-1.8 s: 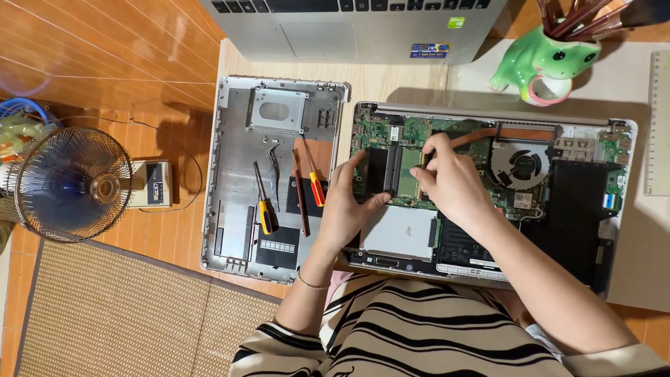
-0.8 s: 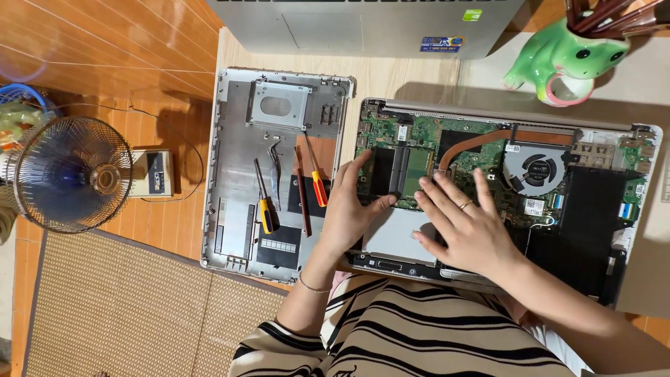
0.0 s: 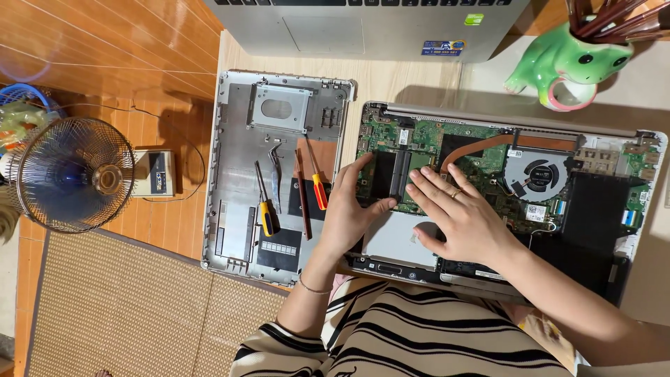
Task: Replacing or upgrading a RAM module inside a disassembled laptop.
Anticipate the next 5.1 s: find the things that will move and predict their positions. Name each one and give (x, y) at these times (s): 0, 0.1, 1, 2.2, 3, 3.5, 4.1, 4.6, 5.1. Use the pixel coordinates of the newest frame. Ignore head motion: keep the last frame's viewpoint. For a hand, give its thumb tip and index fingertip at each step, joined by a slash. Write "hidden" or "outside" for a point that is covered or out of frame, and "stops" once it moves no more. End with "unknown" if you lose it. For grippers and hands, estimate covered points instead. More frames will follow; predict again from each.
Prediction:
green RAM module: (421, 168) (421, 167) (436, 177) (423, 179) stops
left hand: (396, 204)/(368, 154) (395, 204)/(367, 154) (396, 203)/(369, 152) (401, 203)/(389, 161) (395, 210)/(415, 192) (377, 193)/(366, 153) (388, 203)/(366, 150) stops
right hand: (414, 228)/(411, 185) (416, 229)/(410, 185) (451, 159)/(451, 146) (432, 162)/(438, 163) (426, 173)/(443, 145) (428, 173)/(432, 180) (426, 179)/(432, 185) stops

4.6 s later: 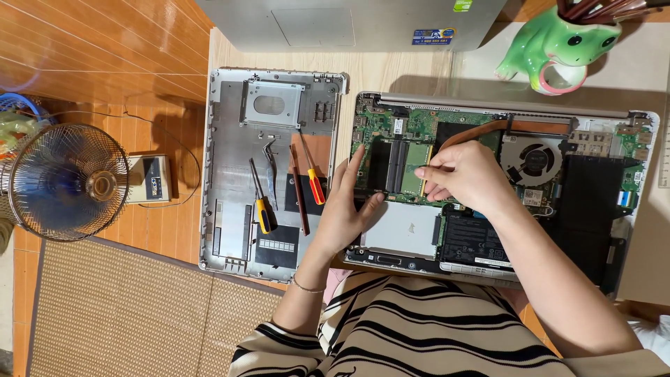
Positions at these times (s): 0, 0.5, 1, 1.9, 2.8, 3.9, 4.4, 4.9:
left hand: (383, 197)/(359, 147) (383, 198)/(356, 147) (383, 197)/(356, 146) (383, 197)/(355, 145) (384, 199)/(357, 146) (405, 187)/(343, 140) (404, 186)/(343, 142) (407, 160)/(344, 116)
right hand: (417, 172)/(424, 178) (421, 175)/(424, 180) (419, 171)/(422, 176) (413, 172)/(424, 180) (414, 175)/(434, 191) (419, 196)/(418, 171) stops

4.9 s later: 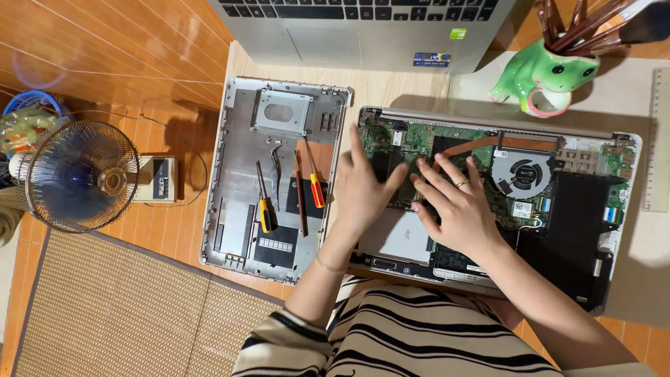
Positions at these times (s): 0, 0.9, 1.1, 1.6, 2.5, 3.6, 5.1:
red and yellow screwdriver: (314, 180) (319, 175) (338, 171) (398, 149) hidden (381, 150) (330, 165)
left hand: (405, 170)/(346, 125) (324, 183)/(308, 170) (326, 175)/(330, 161) (380, 170)/(384, 165) (417, 164)/(411, 166) (390, 159)/(389, 151) (352, 175)/(346, 168)

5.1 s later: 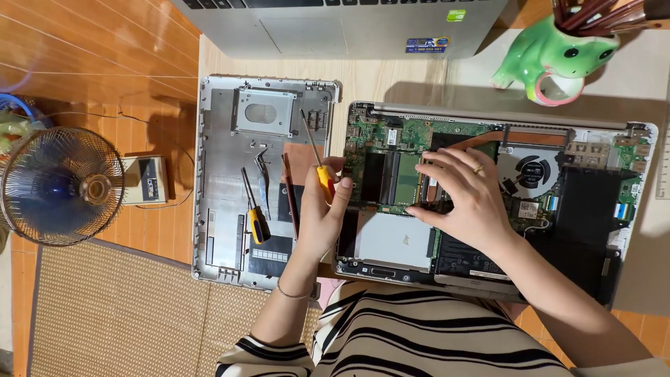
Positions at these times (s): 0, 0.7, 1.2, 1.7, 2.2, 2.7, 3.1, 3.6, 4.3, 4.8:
red and yellow screwdriver: (322, 172) (365, 213) (374, 204) (393, 178) (310, 168) (323, 171) (323, 172) (369, 159) (333, 168) (327, 168)
left hand: (348, 179)/(340, 171) (346, 227)/(353, 215) (356, 213)/(356, 212) (396, 174)/(382, 171) (330, 168)/(326, 162) (346, 179)/(337, 184) (345, 179)/(337, 184) (389, 183)/(361, 155) (369, 185)/(337, 147) (362, 185)/(336, 148)
right hand: (410, 210)/(422, 168) (426, 217)/(420, 207) (425, 217)/(413, 198) (419, 220)/(409, 201) (417, 212)/(413, 198) (415, 207)/(417, 182) (414, 209)/(417, 183) (407, 213)/(423, 157) (412, 192)/(431, 161) (432, 164)/(429, 151)

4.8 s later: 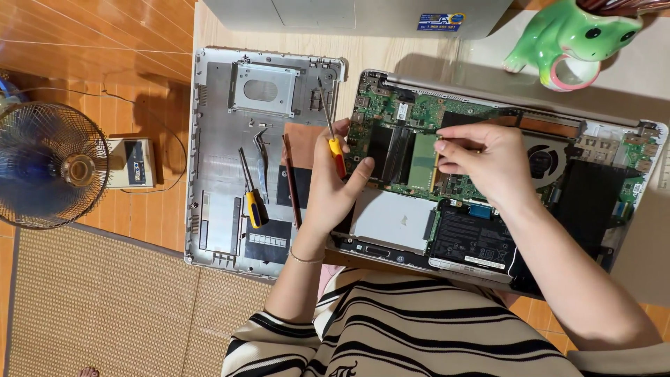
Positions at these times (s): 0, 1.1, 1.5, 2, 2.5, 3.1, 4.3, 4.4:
left hand: (370, 162)/(344, 123) (378, 169)/(353, 151) (375, 167)/(352, 139) (376, 167)/(354, 134) (375, 166)/(353, 151) (376, 170)/(356, 149) (367, 170)/(349, 124) (366, 169)/(350, 125)
right hand: (441, 144)/(439, 131) (430, 140)/(433, 133) (430, 140)/(435, 135) (423, 134)/(435, 142) (418, 156)/(431, 130) (414, 165)/(431, 129) (408, 171)/(434, 138) (409, 171)/(431, 150)

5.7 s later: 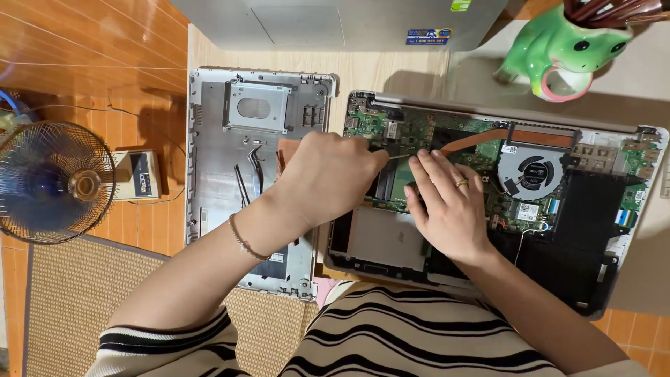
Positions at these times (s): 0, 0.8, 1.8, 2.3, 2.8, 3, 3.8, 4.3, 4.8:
red and yellow screwdriver: (389, 158) hidden (380, 198) (390, 136) (289, 198) (310, 150) stops
black and yellow screwdriver: (242, 187) (242, 187) (242, 187) (242, 187) (242, 187) (240, 211) (398, 168) (409, 154) hidden
left hand: (365, 169)/(365, 167) (387, 154)/(380, 157) (365, 208)/(371, 177) (389, 146)/(393, 120) (303, 187)/(291, 172) (247, 211)/(231, 200) (365, 177)/(369, 171) (374, 172)/(375, 170) (418, 141)/(412, 143)

